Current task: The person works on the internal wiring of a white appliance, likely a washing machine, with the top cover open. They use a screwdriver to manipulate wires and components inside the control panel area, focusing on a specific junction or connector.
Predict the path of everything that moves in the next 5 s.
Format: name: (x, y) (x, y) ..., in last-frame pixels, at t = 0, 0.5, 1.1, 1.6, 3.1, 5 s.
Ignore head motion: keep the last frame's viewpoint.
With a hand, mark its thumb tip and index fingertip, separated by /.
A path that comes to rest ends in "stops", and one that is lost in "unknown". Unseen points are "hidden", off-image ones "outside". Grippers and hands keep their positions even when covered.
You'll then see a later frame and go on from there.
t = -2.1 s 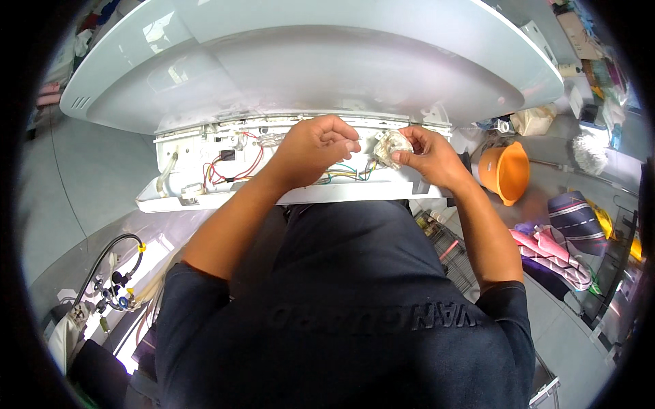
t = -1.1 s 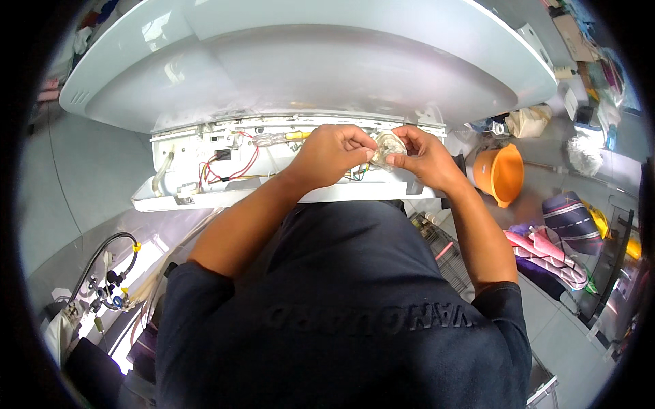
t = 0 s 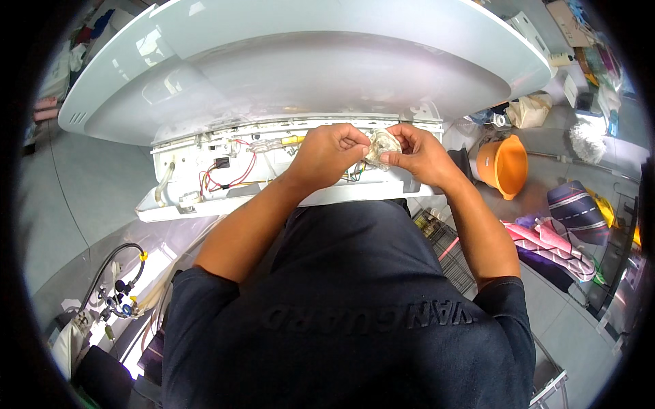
left hand: (365, 150)/(365, 146) (368, 152)/(366, 147) (369, 152)/(366, 147) (364, 149)/(364, 137) (246, 157)/(242, 141) (258, 160)/(254, 152)
right hand: (382, 159)/(383, 140) (381, 159)/(384, 140) (382, 159)/(384, 140) (386, 161)/(385, 140) (383, 155)/(381, 139) (396, 143)/(394, 135)

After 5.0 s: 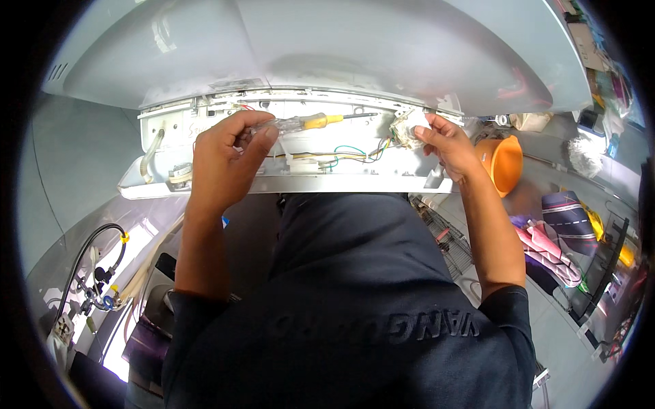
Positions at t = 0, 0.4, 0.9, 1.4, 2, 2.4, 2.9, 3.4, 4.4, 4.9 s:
screwdriver with clear and yellow handle: (302, 123) (327, 113) (315, 110) (341, 122) (344, 124) (344, 124) (352, 142) (360, 115) (362, 112) (368, 117)
translucent wired timer switch: (409, 129) (407, 128) (406, 134) (403, 135) (401, 133) (400, 133) (399, 132) stops
left hand: (271, 131)/(265, 121) (297, 122)/(288, 103) (284, 120)/(278, 100) (310, 129)/(309, 106) (319, 132)/(318, 108) (324, 131)/(320, 108) (332, 166)/(341, 139) (347, 125)/(350, 96) (352, 119)/(348, 89) (352, 131)/(365, 115)
right hand: (415, 129)/(412, 120) (408, 129)/(409, 121) (410, 136)/(409, 124) (405, 136)/(406, 124) (402, 136)/(402, 125) stops

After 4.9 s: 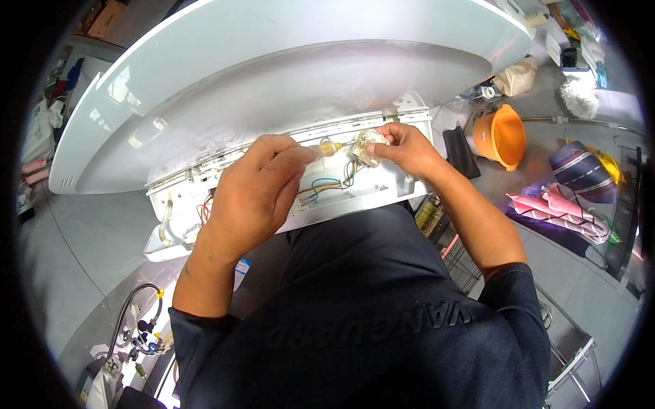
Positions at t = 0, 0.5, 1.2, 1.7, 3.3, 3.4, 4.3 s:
left hand: (301, 173)/(306, 155) (301, 150)/(298, 121) (317, 161)/(317, 122) (307, 168)/(310, 124) (309, 164)/(309, 149) (302, 166)/(302, 151) (300, 166)/(301, 154)

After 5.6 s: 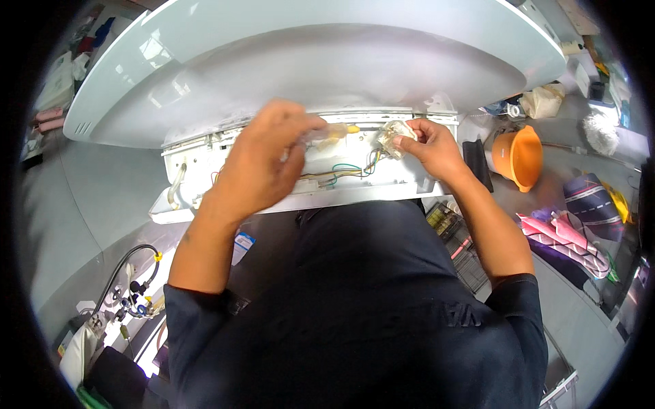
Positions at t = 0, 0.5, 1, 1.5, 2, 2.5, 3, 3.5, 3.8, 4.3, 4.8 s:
screwdriver with clear and yellow handle: (324, 133) (247, 146) (215, 148) (167, 154) (211, 165) (209, 170) (257, 155) (311, 141) (310, 149) stops
translucent wired timer switch: (395, 139) (398, 139) (400, 139) (405, 139) (409, 143) (407, 145) (400, 141) (387, 137) (382, 139) stops
left hand: (297, 148)/(319, 124) (233, 162)/(235, 140) (190, 154)/(198, 143) (190, 139)/(194, 138) (254, 190)/(265, 188) (264, 203)/(287, 199) (293, 189)/(303, 191) (341, 183)/(338, 184) (335, 185)/(335, 186) (336, 186)/(334, 184) (335, 190)/(331, 190)
right hand: (395, 141)/(399, 132) (399, 141)/(401, 132) (400, 140)/(403, 132) (405, 141)/(407, 131) (411, 145)/(411, 133) (409, 147)/(411, 135) (399, 145)/(401, 133) (384, 140)/(389, 134) (380, 142)/(386, 135) (383, 143)/(390, 136) (382, 148)/(389, 138)

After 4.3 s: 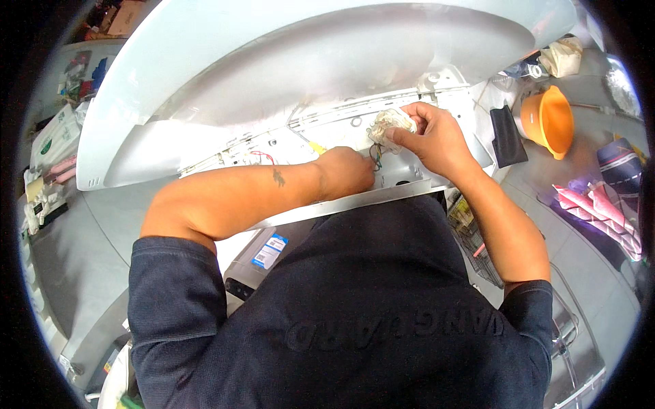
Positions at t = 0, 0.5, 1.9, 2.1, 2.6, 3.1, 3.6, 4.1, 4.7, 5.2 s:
screwdriver with clear and yellow handle: (319, 150) (321, 152) (322, 149) (323, 148) (324, 147) (297, 142) (329, 135) (360, 140) (376, 136) (370, 133)
left hand: (353, 182)/(352, 180) (352, 186)/(349, 187) (355, 184)/(357, 183) (353, 182)/(358, 181) (354, 180)/(357, 180) (350, 170)/(363, 162) (354, 133)/(353, 125) (379, 138)/(380, 130) (393, 139)/(388, 133) (386, 138)/(381, 133)
right hand: (389, 133)/(397, 123) (389, 139)/(397, 125) (386, 135)/(396, 125) (386, 133)/(398, 123) (388, 133)/(397, 123) (394, 128)/(403, 116) (397, 125)/(402, 117) (399, 122)/(403, 115) (397, 114)/(400, 113) (405, 113)/(405, 112)

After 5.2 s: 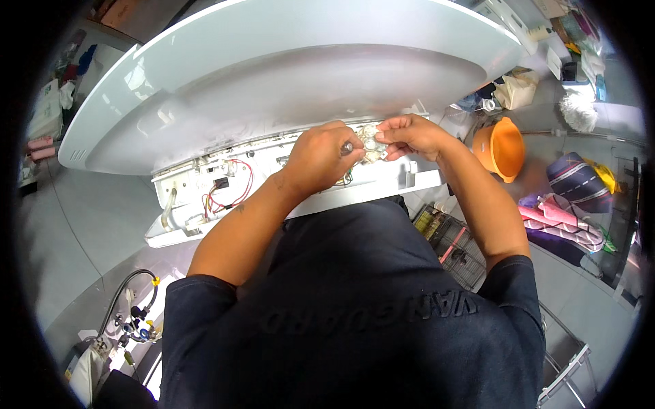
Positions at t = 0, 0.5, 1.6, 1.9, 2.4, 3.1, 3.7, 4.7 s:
screwdriver with clear and yellow handle: (346, 148) (343, 148) (341, 142) (343, 146) (338, 145) (346, 158) (341, 148) (291, 157)
left hand: (360, 153)/(356, 149) (359, 153)/(353, 147) (357, 145)/(353, 140) (359, 148)/(357, 145) (355, 148)/(350, 144) (357, 160)/(354, 155) (357, 157)/(344, 144) (324, 147)/(309, 141)

